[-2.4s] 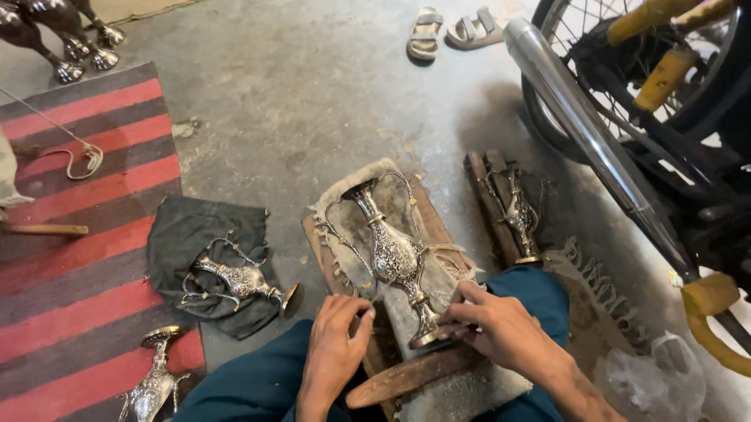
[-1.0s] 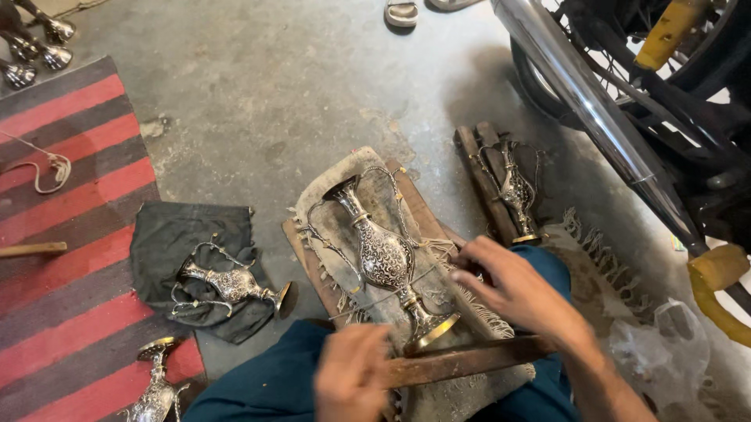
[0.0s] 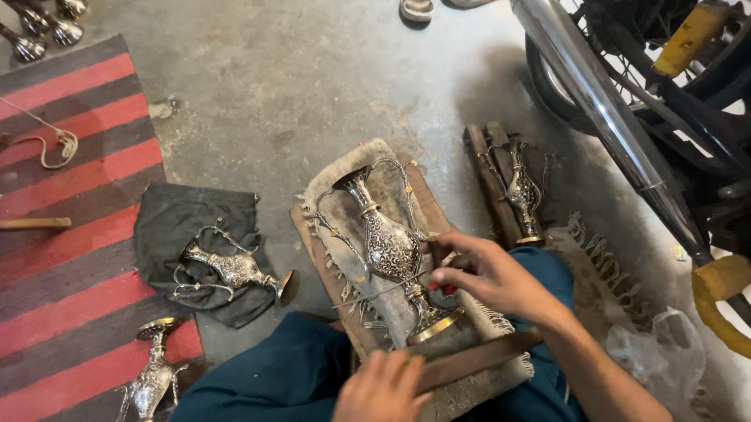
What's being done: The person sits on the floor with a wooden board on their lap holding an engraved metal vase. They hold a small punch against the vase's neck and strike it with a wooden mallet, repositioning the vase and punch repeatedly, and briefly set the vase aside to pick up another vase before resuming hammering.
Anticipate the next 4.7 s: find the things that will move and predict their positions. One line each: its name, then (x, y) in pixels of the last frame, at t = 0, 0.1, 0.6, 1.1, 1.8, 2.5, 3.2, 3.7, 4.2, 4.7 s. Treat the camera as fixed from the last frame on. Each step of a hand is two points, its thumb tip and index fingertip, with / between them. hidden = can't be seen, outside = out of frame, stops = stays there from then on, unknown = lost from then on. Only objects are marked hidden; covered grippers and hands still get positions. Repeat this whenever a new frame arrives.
wooden mallet stick: (458, 365) (440, 376) (292, 350) (318, 344) (333, 295) (324, 298) (328, 297) (330, 300) (330, 294) (333, 300)
small metal punch: (446, 264) (426, 270) (412, 279) (407, 281) stops
left hand: (421, 404)/(413, 361) (397, 411)/(380, 376) (324, 386)/(302, 361) (336, 373)/(327, 346) (320, 342)/(324, 273) (310, 334)/(320, 269) (317, 333)/(320, 272) (317, 330)/(329, 270) (320, 322)/(322, 264) (320, 326)/(327, 269)
right hand: (437, 274)/(426, 252) (425, 284)/(414, 259) (415, 298)/(402, 275) (412, 300)/(402, 280) (411, 304)/(396, 284) (412, 301)/(398, 279) (412, 305)/(400, 278) (413, 309)/(406, 288) (412, 306)/(401, 283) (414, 304)/(399, 279)

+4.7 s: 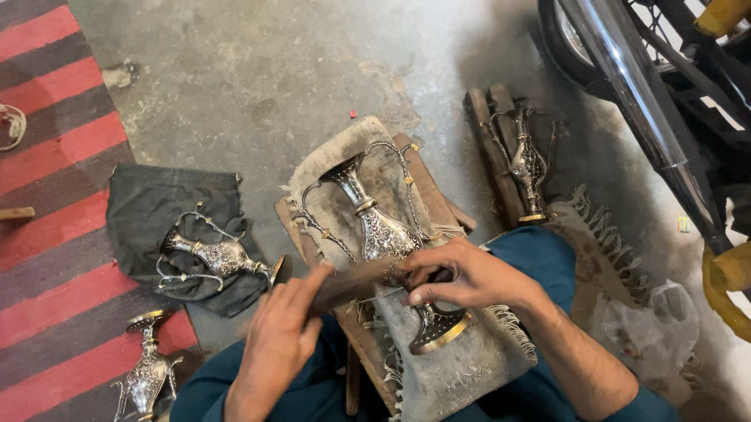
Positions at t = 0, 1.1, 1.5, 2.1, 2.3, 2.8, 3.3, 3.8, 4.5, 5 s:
engraved two-handled metal vase: (388, 243) (388, 243) (388, 243) (388, 243) (388, 243) (380, 241) (298, 236) (168, 266) (249, 226) (249, 226)
wooden mallet stick: (329, 293) (320, 292) (255, 331) hidden hidden hidden hidden hidden hidden hidden
small metal punch: (404, 274) (399, 277) (440, 279) (479, 227) (473, 245) (463, 239) (481, 240) (468, 241) (477, 250) (472, 248)
left hand: (317, 319)/(321, 262) (301, 319)/(314, 263) (278, 337)/(251, 307) (336, 252)/(330, 230) (264, 221)/(264, 208) (338, 154)/(331, 147) (176, 241)/(153, 244) (54, 258)/(46, 256) (149, 232)/(144, 216) (173, 253)/(161, 254)
right hand: (414, 298)/(398, 270) (413, 300)/(397, 279) (435, 309)/(439, 283) (464, 232)/(460, 228) (454, 248)/(454, 234) (444, 236)/(452, 225) (471, 225)/(471, 226) (453, 235)/(459, 228) (458, 241)/(466, 237) (453, 240)/(461, 234)

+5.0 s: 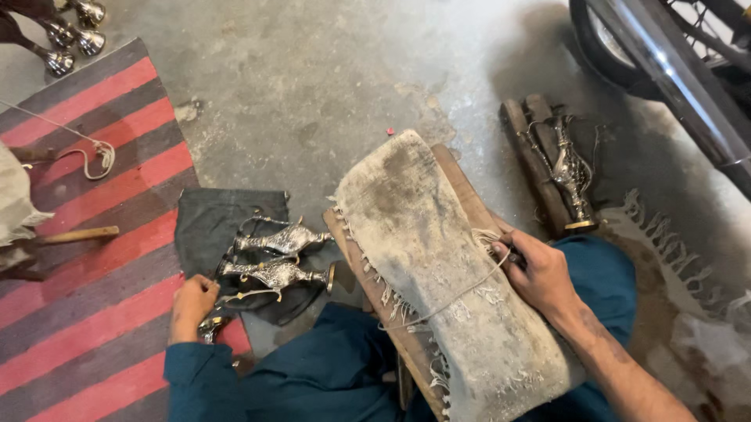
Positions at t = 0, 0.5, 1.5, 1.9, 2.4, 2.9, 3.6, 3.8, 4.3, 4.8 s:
engraved two-handled metal vase: (277, 274) (229, 324) (445, 275) (426, 252) (430, 259) (435, 260) (450, 275) stops
wooden mallet stick: hidden hidden hidden hidden hidden hidden hidden (370, 346) (345, 370) (375, 345)
small metal punch: (515, 257) (515, 258) (565, 322) (520, 207) hidden hidden (549, 252) (511, 292) (478, 311) (473, 308)
left hand: (230, 265)/(220, 266) (152, 350)/(143, 342) (391, 298)/(399, 273) (410, 362)/(407, 354) (489, 374)/(501, 346) (484, 369)/(502, 337) (414, 339)/(407, 317) (380, 340)/(372, 326) (373, 379)/(355, 347) (392, 377)/(383, 330)
right hand: (495, 249)/(503, 242) (497, 249)/(503, 246) (534, 339)/(522, 327) (490, 208)/(496, 211) (452, 231)/(440, 226) (457, 239)/(443, 189) (552, 263)/(537, 246) (514, 305)/(498, 285) (485, 333)/(466, 305) (482, 332)/(460, 299)

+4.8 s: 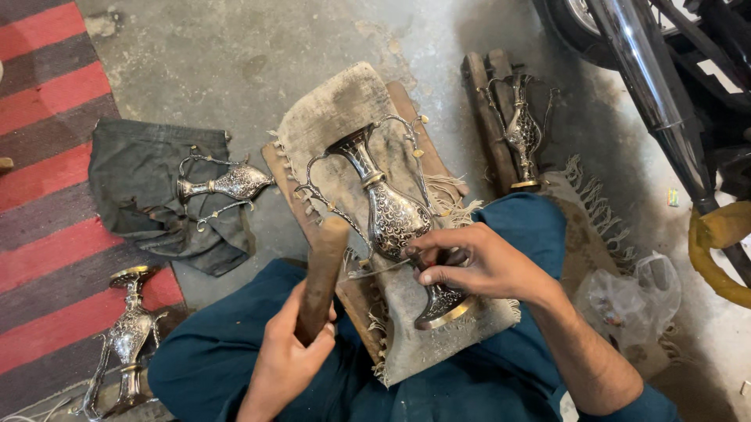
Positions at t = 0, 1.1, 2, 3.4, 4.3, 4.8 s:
wooden mallet stick: (317, 293) (322, 272) (332, 268) (325, 269) (326, 357) (332, 353)
small metal punch: (417, 257) (414, 256) (410, 255) (411, 256) (428, 263) (467, 219)
left hand: (333, 324)/(326, 279) (313, 311)/(315, 240) (312, 301)/(328, 238) (311, 288)/(324, 230) (326, 380)/(334, 334) (363, 138)/(350, 136)
right hand: (423, 279)/(406, 248) (422, 279)/(408, 246) (419, 284)/(405, 250) (416, 283)/(401, 254) (430, 296)/(436, 261) (445, 220)/(445, 217)

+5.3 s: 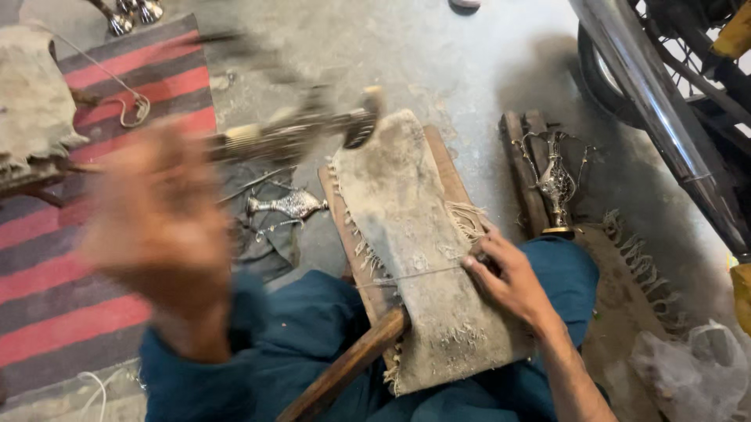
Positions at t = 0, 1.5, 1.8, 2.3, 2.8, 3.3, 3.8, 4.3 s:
engraved two-handled metal vase: (298, 205) (298, 205) (298, 205) (301, 209) (296, 210) (233, 196) (235, 197) (278, 192)
engraved two-handled metal vase: (287, 135) (245, 184) (234, 195) (235, 198) (235, 198) hidden hidden hidden
small metal punch: (488, 263) (501, 279) (501, 280) (498, 281) (501, 283) (502, 287) stops
left hand: (185, 159)/(171, 146) (186, 187)/(189, 181) (192, 219)/(181, 213) (286, 218)/(287, 192) (287, 231)/(281, 206) (235, 218)/(216, 196) (237, 222)/(218, 204) (273, 219)/(266, 198)
right hand: (465, 264)/(472, 260) (484, 272)/(486, 268) (483, 273)/(485, 268) (480, 274)/(483, 269) (483, 274)/(486, 270) (484, 278)/(485, 274) stops

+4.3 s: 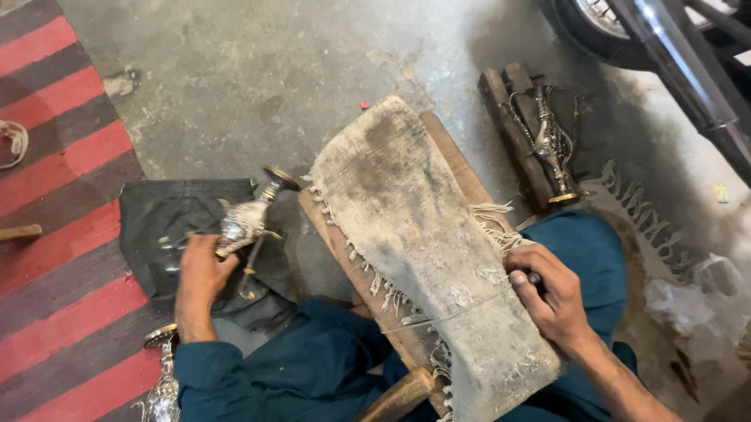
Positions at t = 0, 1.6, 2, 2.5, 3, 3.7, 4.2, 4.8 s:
engraved two-handled metal vase: (244, 222) (286, 238) stops
engraved two-handled metal vase: hidden hidden (319, 364) (422, 341) (404, 320) (374, 267) (408, 219) (415, 223)
small metal punch: (534, 279) (481, 262) (472, 209) (495, 213) (487, 254) (510, 229) (515, 253) (485, 267)
right hand: (513, 272)/(512, 266) (466, 263)/(470, 256) (455, 218)/(455, 217) (473, 225)/(470, 234) (472, 271)/(456, 257) (489, 244)/(478, 237) (495, 265)/(482, 255) (467, 277)/(458, 262)

